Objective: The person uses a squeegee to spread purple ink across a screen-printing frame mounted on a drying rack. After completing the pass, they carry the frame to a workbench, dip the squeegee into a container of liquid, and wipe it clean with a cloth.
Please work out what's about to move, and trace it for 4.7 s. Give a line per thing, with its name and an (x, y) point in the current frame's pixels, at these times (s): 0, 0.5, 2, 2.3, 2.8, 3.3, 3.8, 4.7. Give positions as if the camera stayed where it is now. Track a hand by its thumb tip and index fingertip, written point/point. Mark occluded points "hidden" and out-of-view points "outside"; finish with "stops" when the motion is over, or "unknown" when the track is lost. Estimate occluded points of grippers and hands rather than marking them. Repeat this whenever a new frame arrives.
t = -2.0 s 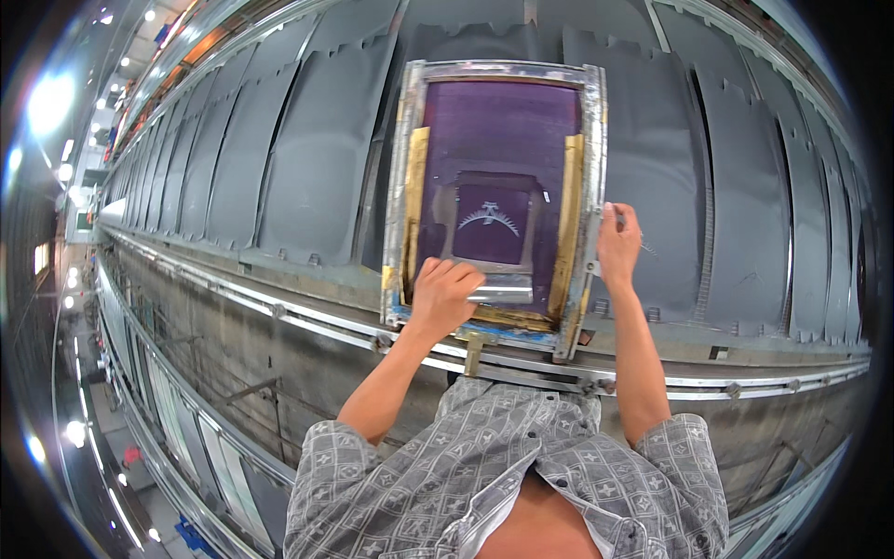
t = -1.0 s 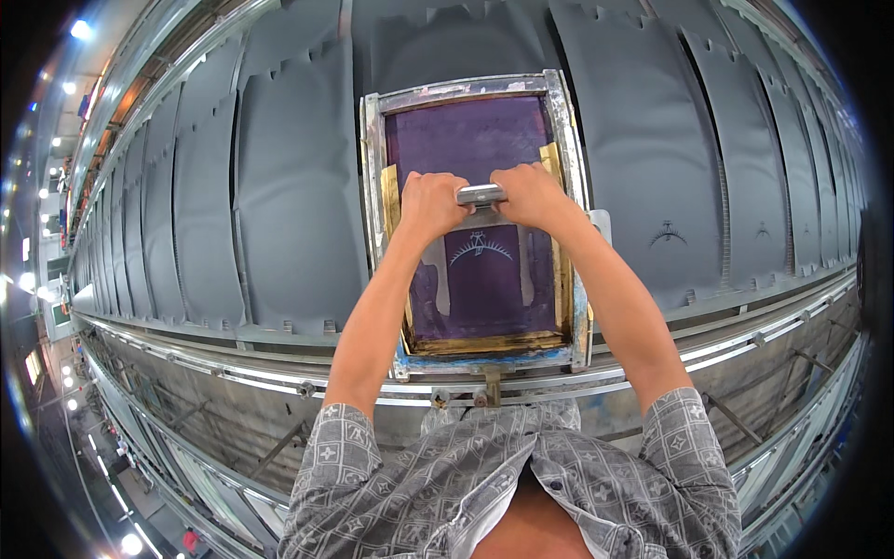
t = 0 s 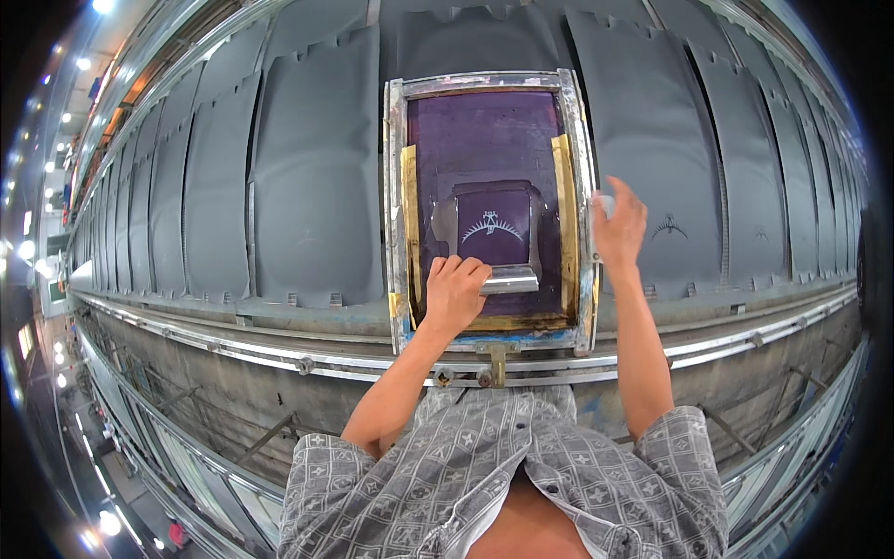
screen-printing frame with purple mesh: (490, 210) (433, 203) (322, 218) (322, 218) (332, 220) (239, 231) (236, 235) (221, 234)
metal-handled squeegee: (499, 279) (432, 286) (324, 276) (328, 215) (324, 281) (237, 298) (222, 295) (223, 263)
left hand: (476, 290)/(488, 274) (408, 297)/(417, 279) (312, 272)/(312, 266) (317, 224)/(313, 220) (308, 292)/(311, 279) (232, 307)/(229, 296) (215, 293)/(217, 289) (219, 265)/(218, 256)
right hand: (578, 204)/(591, 193) (556, 171)/(562, 177) (341, 274)/(341, 263) (343, 227)/(347, 217) (421, 188)/(436, 189) (289, 205)/(299, 209) (277, 214)/(287, 217) (233, 262)/(229, 254)

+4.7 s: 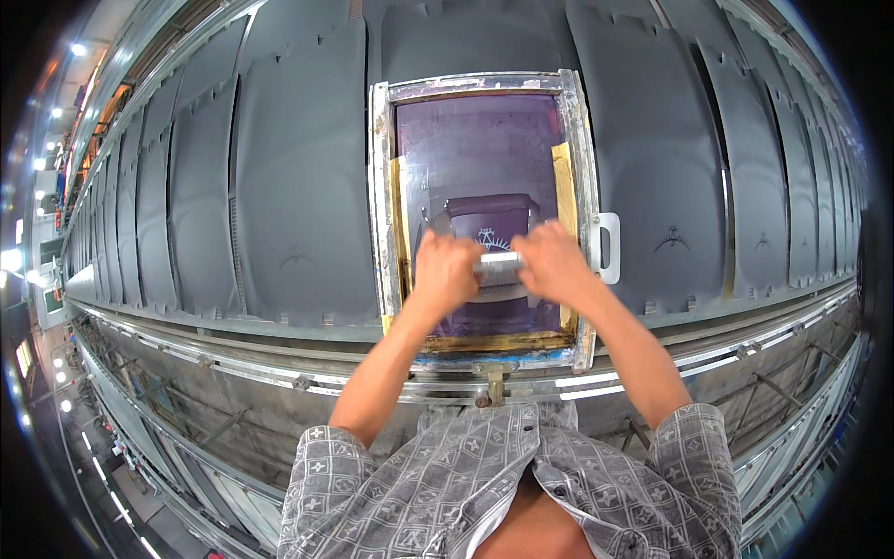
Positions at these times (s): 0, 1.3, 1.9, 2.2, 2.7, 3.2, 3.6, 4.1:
screen-printing frame with purple mesh: (483, 218) (331, 232) (328, 232) (315, 235) (315, 235) (315, 235) (331, 233) (220, 245)
metal-handled squeegee: (496, 266) (336, 311) (313, 261) (302, 220) (313, 275) (321, 300) (311, 306) (217, 309)
left hand: (475, 269)/(478, 255) (326, 327)/(327, 311) (297, 273)/(303, 260) (298, 233)/(295, 216) (300, 280)/(301, 268) (308, 307)/(309, 294) (297, 313)/(297, 298) (213, 320)/(211, 309)
right hand: (523, 264)/(522, 252) (428, 203)/(438, 210) (392, 211)/(405, 210) (306, 230)/(317, 210) (331, 280)/(326, 267) (331, 294)/(337, 275) (396, 201)/(409, 201) (256, 236)/(264, 233)

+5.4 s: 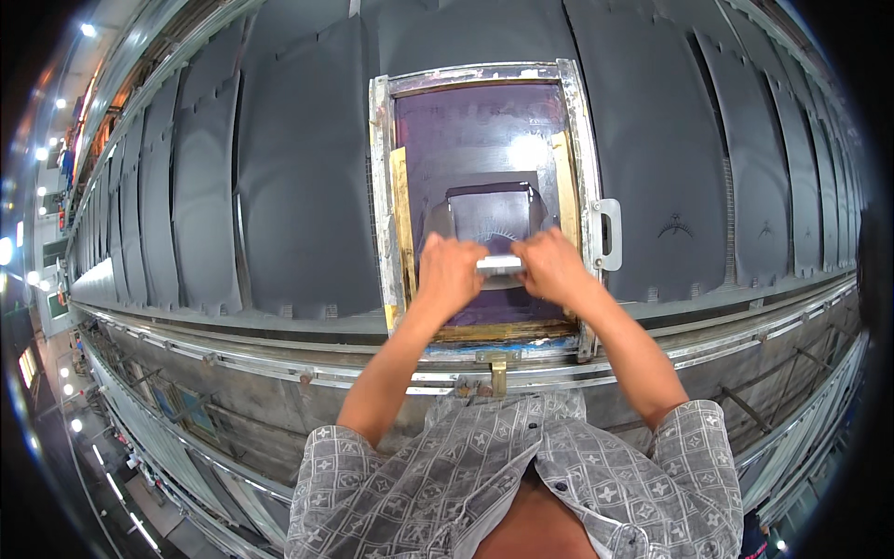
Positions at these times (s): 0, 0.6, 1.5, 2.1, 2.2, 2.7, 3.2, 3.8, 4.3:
screen-printing frame with purple mesh: (486, 208) (486, 208) (330, 219) (321, 227) (321, 227) (321, 227) (321, 227) (301, 212) (236, 240)
metal-handled squeegee: (497, 267) (499, 282) (318, 324) (310, 219) (305, 208) (317, 235) (321, 296) (271, 300) (217, 323)
left hand: (481, 267)/(483, 254) (480, 292)/(490, 273) (309, 333)/(310, 321) (298, 231)/(297, 223) (299, 223)/(297, 214) (307, 250)/(303, 241) (310, 301)/(308, 291) (264, 308)/(261, 295) (214, 330)/(212, 319)
right hand: (524, 266)/(524, 256) (549, 244)/(564, 216) (410, 201)/(422, 205) (313, 212)/(328, 198) (314, 217)/(322, 201) (336, 243)/(335, 233) (340, 275)/(345, 256) (340, 168)/(360, 173) (258, 226)/(269, 229)

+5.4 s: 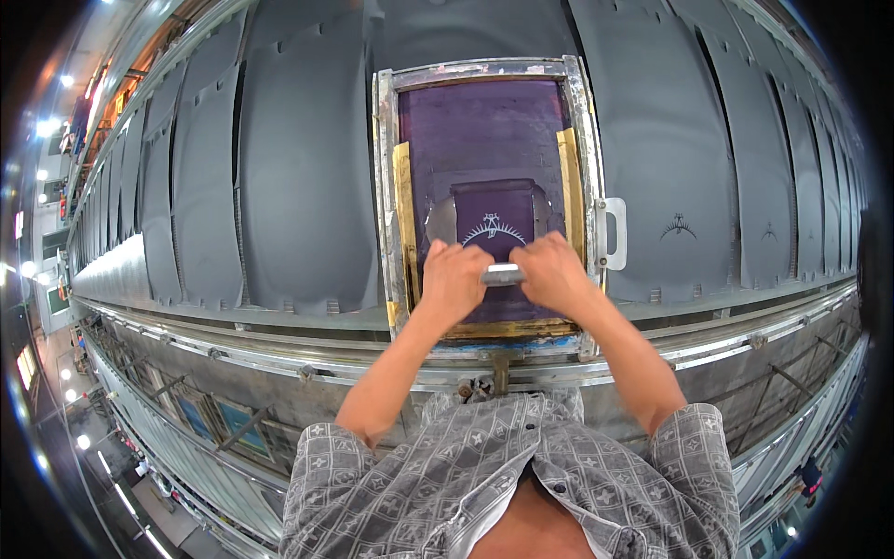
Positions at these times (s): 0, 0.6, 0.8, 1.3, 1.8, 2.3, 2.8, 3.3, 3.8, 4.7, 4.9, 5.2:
screen-printing frame with purple mesh: (489, 204) (489, 204) (489, 204) (347, 213) (323, 224) (310, 216) stops
metal-handled squeegee: (500, 274) (506, 282) (503, 286) (352, 299) (313, 319) (292, 196) (307, 211) (315, 300) (325, 296) (339, 306) (339, 308) (288, 306)
left hand: (480, 269)/(487, 262) (484, 287)/(492, 276) (479, 295)/(491, 277) (336, 308)/(340, 296) (298, 321)/(302, 310) (290, 210)/(282, 203) (299, 226)/(293, 221) (301, 300)/(303, 278) (297, 310)/(289, 295) (299, 318)/(292, 302) (294, 316)/(287, 302) (290, 314)/(286, 304)
right hand: (526, 269)/(523, 259) (534, 258)/(542, 238) (611, 181)/(615, 185) (453, 193)/(460, 195) (403, 200)/(414, 209) (305, 211)/(313, 197) (326, 223)/(326, 214) (334, 307)/(324, 291) (360, 302)/(356, 285) (390, 312)/(387, 293) (393, 311)/(393, 291) (410, 264)/(436, 225)

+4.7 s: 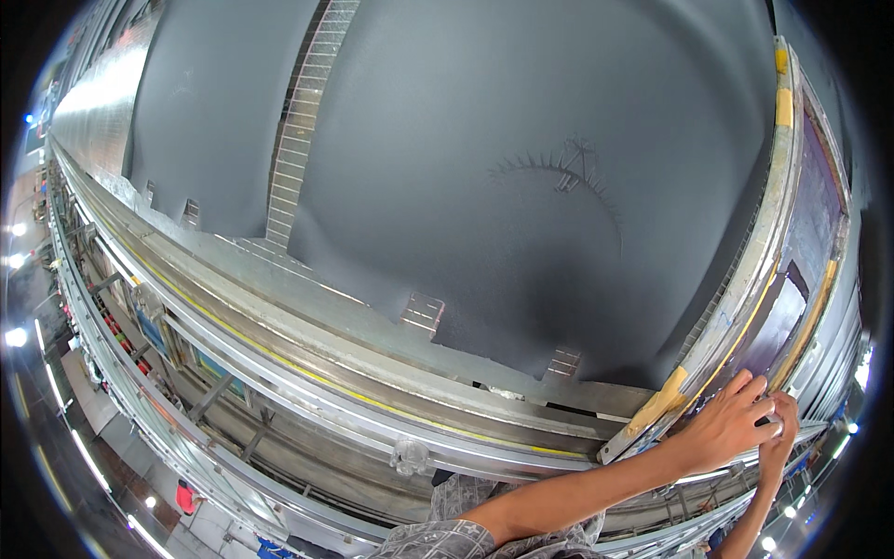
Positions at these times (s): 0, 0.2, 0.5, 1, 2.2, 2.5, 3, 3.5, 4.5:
screen-printing frame with purple mesh: (792, 273) (792, 273) (792, 273) (748, 251) (564, 132) (587, 129) (587, 129) (587, 129) (289, 31)
metal-handled squeegee: (767, 421) (766, 421) (761, 425) (750, 415) (497, 394) (616, 151) (589, 232) (613, 170) (217, 214)
left hand: (752, 437)/(770, 423) (755, 436)/(769, 423) (754, 434)/(764, 425) (751, 428)/(758, 413) (445, 381)/(497, 379) (545, 151)/(587, 144) (531, 218)/(563, 199) (562, 166)/(576, 159) (181, 234)/(179, 207)
right hand: (763, 420)/(774, 405) (763, 419)/(774, 402) (810, 403)/(825, 382) (820, 333)/(810, 327) (757, 228)/(747, 225) (772, 208)/(765, 190) (631, 257)/(638, 238) (644, 212)/(657, 203) (503, 35)/(515, 52)

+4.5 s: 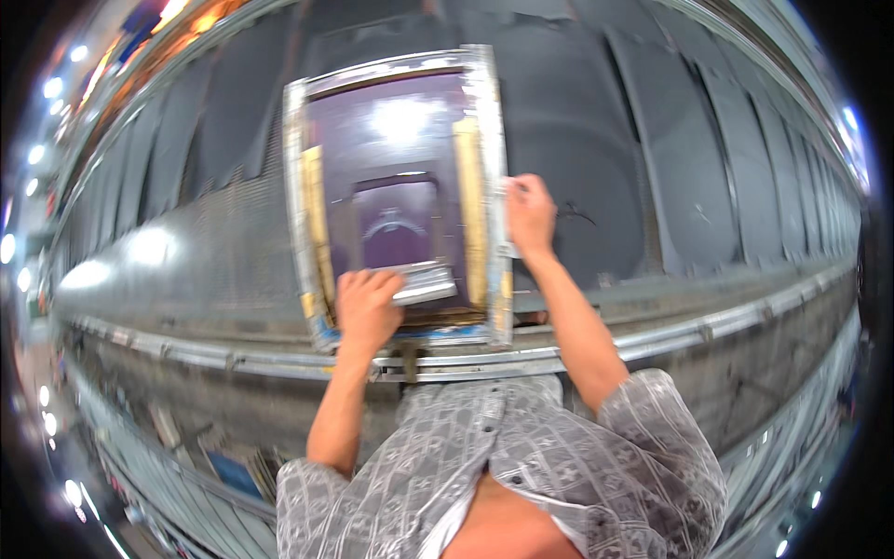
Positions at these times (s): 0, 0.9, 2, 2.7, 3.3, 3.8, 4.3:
screen-printing frame with purple mesh: (400, 198) (395, 207) (395, 207) (403, 208) (193, 267) (128, 331) (107, 349)
metal-handled squeegee: (415, 284) (396, 178) (407, 278) (402, 286) (161, 326) (134, 386) (114, 385)
left hand: (384, 305)/(394, 284) (384, 194)/(381, 183) (389, 283)/(396, 266) (382, 298)/(392, 276) (175, 345)/(175, 338) (132, 391)/(138, 386) (112, 388)/(117, 384)
right hand: (503, 186)/(507, 189) (411, 185)/(421, 171) (459, 214)/(484, 193) (512, 173)/(511, 179) (265, 199)/(282, 202) (107, 281)/(115, 280) (93, 315)/(99, 312)

